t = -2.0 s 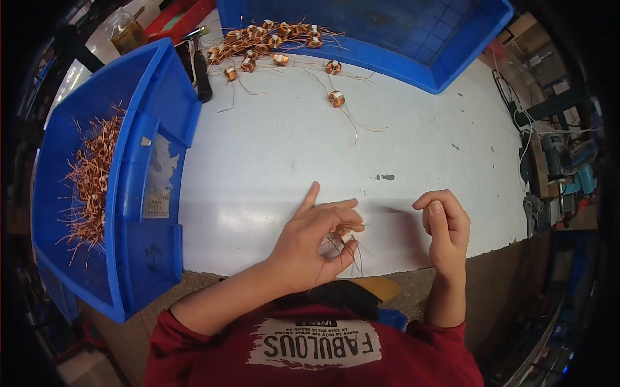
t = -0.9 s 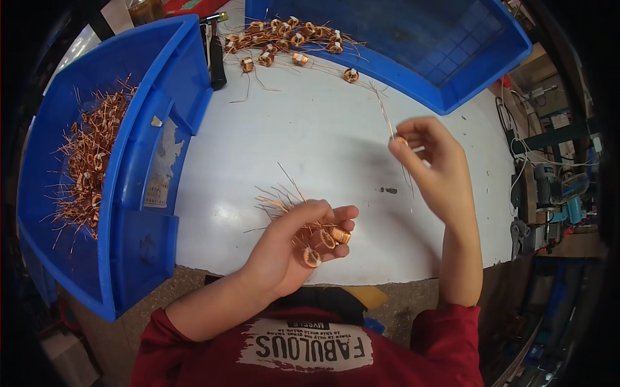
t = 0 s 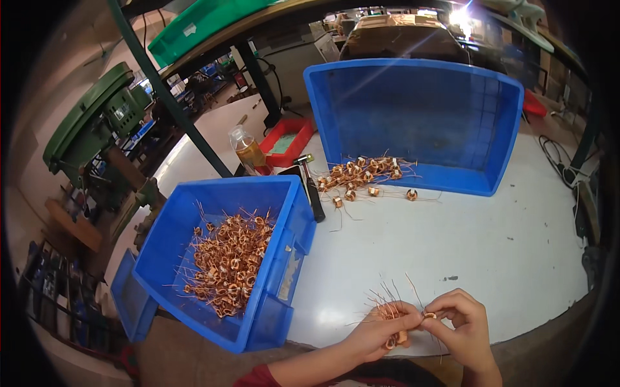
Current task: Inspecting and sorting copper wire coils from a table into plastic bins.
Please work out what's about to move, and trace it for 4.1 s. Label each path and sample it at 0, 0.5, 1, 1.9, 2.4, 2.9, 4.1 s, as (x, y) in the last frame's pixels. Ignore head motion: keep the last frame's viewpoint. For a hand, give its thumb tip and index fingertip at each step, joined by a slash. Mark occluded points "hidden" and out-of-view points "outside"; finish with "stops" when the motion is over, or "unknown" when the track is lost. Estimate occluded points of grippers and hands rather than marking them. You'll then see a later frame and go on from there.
bunch of copper wire coils: (395, 334) (394, 332) (399, 317) (405, 326) (403, 328) (409, 333) (414, 325)
copper wire coil: (429, 316) (428, 311) (421, 302) (427, 312) (421, 314) (425, 330) (432, 313)
left hand: (409, 319)/(415, 317) (415, 313)/(424, 307) (411, 302)/(417, 296) (421, 311)/(426, 306) (419, 315)/(423, 308) (424, 333)/(424, 325) (426, 320)/(428, 313)
right hand: (430, 319)/(438, 305) (422, 320)/(434, 307) (435, 309)/(441, 295) (429, 324)/(454, 301) (417, 330)/(443, 300) (424, 335)/(439, 313) (518, 305)/(513, 306)

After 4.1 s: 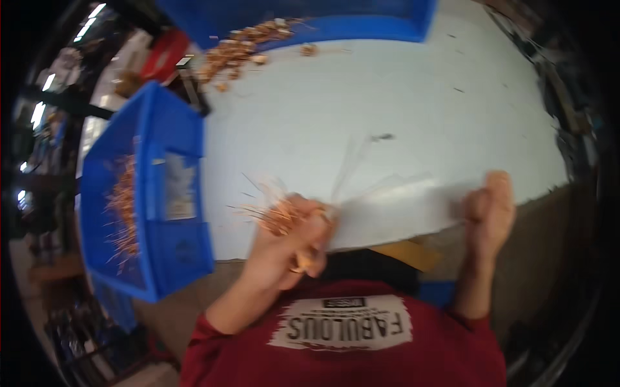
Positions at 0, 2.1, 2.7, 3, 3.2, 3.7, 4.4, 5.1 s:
bunch of copper wire coils: (298, 237) hidden (375, 244) hidden hidden hidden hidden hidden
copper wire coil: (308, 49) (308, 49) (308, 49) (308, 49) (308, 49) (308, 49) (304, 59) (323, 209)
right hand: (495, 191)/(488, 192) (526, 221)/(515, 229) (505, 224)/(493, 230) (479, 241)/(465, 247) (474, 263)/(457, 268) (486, 209)/(470, 214) (256, 70)/(260, 63) (302, 218)/(300, 182)

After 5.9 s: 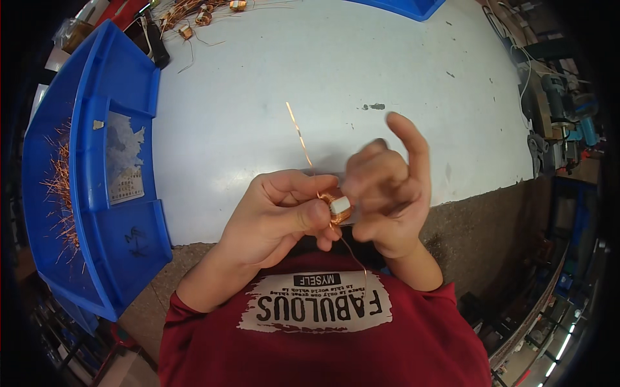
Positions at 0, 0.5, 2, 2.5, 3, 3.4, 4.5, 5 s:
copper wire coil: (335, 206) (347, 199) (343, 238) (296, 224) (220, 222) (252, 211) (314, 190) (312, 194)
copper wire coil: (186, 32) (186, 32) (186, 32) (186, 32) (255, 79) (345, 159) (330, 181) (316, 203)
left hand: (319, 209)/(339, 181) (322, 212)/(336, 184) (368, 235)/(363, 207) (336, 242)/(329, 220) (132, 210)/(149, 224) (316, 186)/(303, 168) (396, 191)/(387, 154) (382, 186)/(385, 156)
right hand: (344, 257)/(389, 121) (320, 250)/(355, 140) (467, 172)/(456, 175) (393, 7)/(384, 29) outside (395, 233)/(430, 195) (412, 195)/(423, 166) (377, 243)/(398, 142)

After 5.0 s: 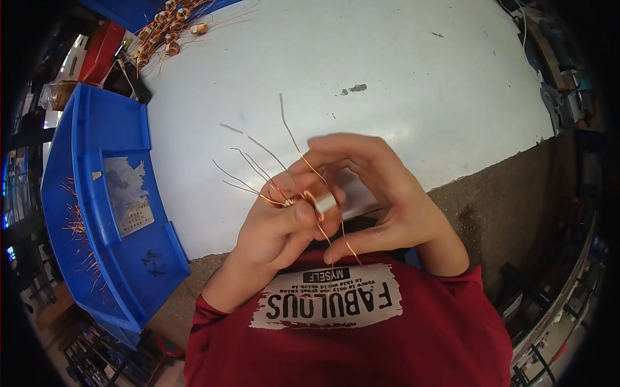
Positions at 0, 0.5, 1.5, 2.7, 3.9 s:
copper wire coil: (321, 201) (338, 201) (345, 200) (303, 223) hidden
copper wire coil: (172, 48) (172, 48) (172, 48) (172, 48) (388, 147)
left hand: (304, 204)/(323, 161) (331, 211)/(337, 177) (339, 220)/(331, 198) (298, 282)/(296, 258) (244, 212)/(242, 196)
right hand: (330, 257)/(316, 149) (353, 258)/(358, 114) (326, 236)/(314, 145) (313, 14)/(312, 35) (313, 179)/(319, 161)

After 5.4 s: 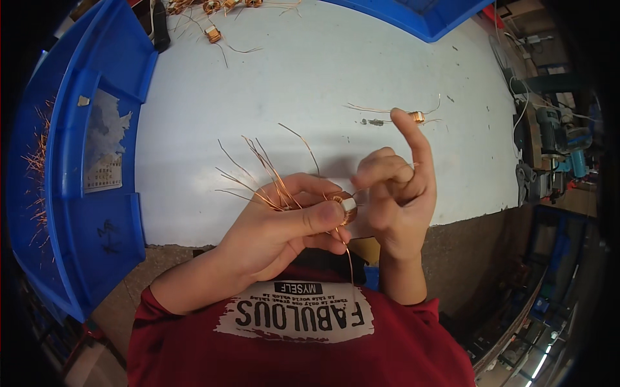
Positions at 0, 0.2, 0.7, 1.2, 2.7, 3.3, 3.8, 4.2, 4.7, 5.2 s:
copper wire coil: (343, 207) (345, 221) (350, 228) (333, 226) (300, 219) (303, 240) (303, 253) (300, 257) (308, 259) (311, 258)
copper wire coil: (416, 117) (416, 117) (416, 117) (416, 117) (435, 109) (366, 201) (355, 219) (356, 227) (364, 225) (366, 232)
left hand: (333, 207)/(339, 192) (331, 224)/(337, 200) (333, 245)/(331, 220) (334, 240)/(323, 224) (359, 172)/(365, 186) (358, 194)/(375, 173) (355, 213)/(368, 186) (359, 226)/(381, 195) (372, 231)/(379, 206) (379, 237)/(379, 207)
right hand: (348, 243)/(397, 119) (328, 263)/(360, 136) (343, 285)/(349, 145) (310, 233)/(303, 177) (445, 117)/(450, 97) (370, 217)/(397, 191) (350, 255)/(381, 166) (364, 266)/(424, 147) (373, 249)/(429, 154) (372, 284)/(400, 149)

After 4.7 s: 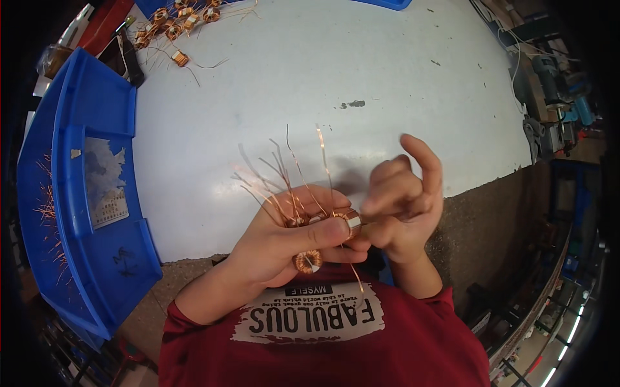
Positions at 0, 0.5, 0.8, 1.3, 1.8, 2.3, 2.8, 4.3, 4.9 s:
copper wire coil: (346, 223) (352, 235) (346, 217) (351, 224) (369, 224) hidden hidden hidden hidden
copper wire coil: hidden hidden hidden hidden hidden hidden hidden (232, 255) (271, 280)
left hand: (342, 231)/(349, 202) (348, 238)/(352, 202) (349, 227)/(352, 204) (353, 238)/(350, 216) (338, 250)/(329, 225) (310, 263)/(308, 228) (233, 223)/(226, 221) (173, 227)/(202, 247) (225, 252)/(251, 240)
right hand: (351, 249)/(400, 131) (349, 289)/(360, 133) (356, 243)/(383, 123) (338, 208)/(314, 200) (472, 134)/(471, 139) (521, 179)/(506, 193) (459, 177)/(436, 199) (227, 254)/(222, 215) (266, 274)/(272, 269)

